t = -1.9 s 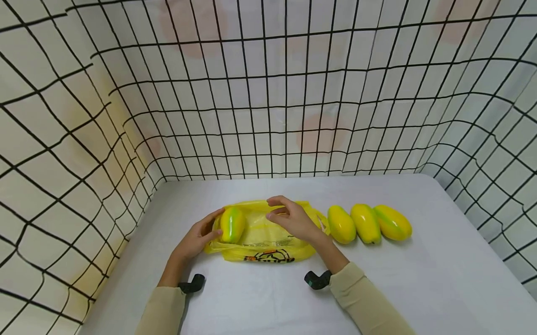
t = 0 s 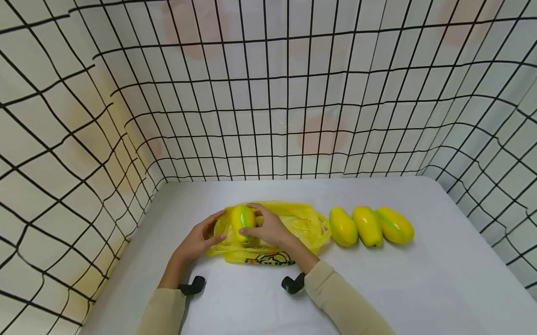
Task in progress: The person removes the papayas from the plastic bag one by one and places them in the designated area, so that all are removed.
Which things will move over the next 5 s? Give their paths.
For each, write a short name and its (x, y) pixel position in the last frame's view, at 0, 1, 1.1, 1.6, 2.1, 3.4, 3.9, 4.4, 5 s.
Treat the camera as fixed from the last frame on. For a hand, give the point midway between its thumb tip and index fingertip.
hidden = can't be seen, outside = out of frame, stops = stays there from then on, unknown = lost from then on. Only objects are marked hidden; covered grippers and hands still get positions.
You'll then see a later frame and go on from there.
yellow papaya with green stripe: (243, 223) (265, 222) (269, 222) (291, 215) (305, 215) (360, 207) (389, 206) (413, 208) (424, 217)
right hand: (247, 217) (268, 216) (272, 215) (295, 209) (310, 209) (366, 200) (397, 197) (419, 200) (429, 207)

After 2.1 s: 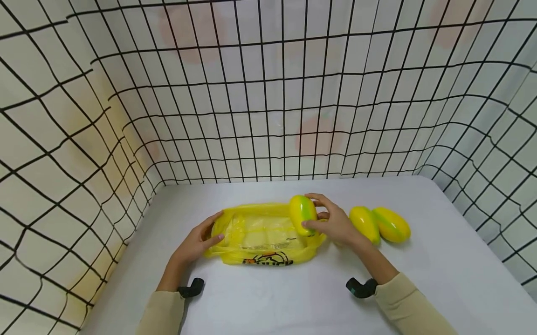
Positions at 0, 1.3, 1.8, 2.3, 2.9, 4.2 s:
yellow papaya with green stripe: (303, 215) (357, 207) (386, 204) (409, 207) (421, 215) (418, 227)
right hand: (307, 209) (363, 199) (393, 196) (415, 199) (425, 205) (422, 217)

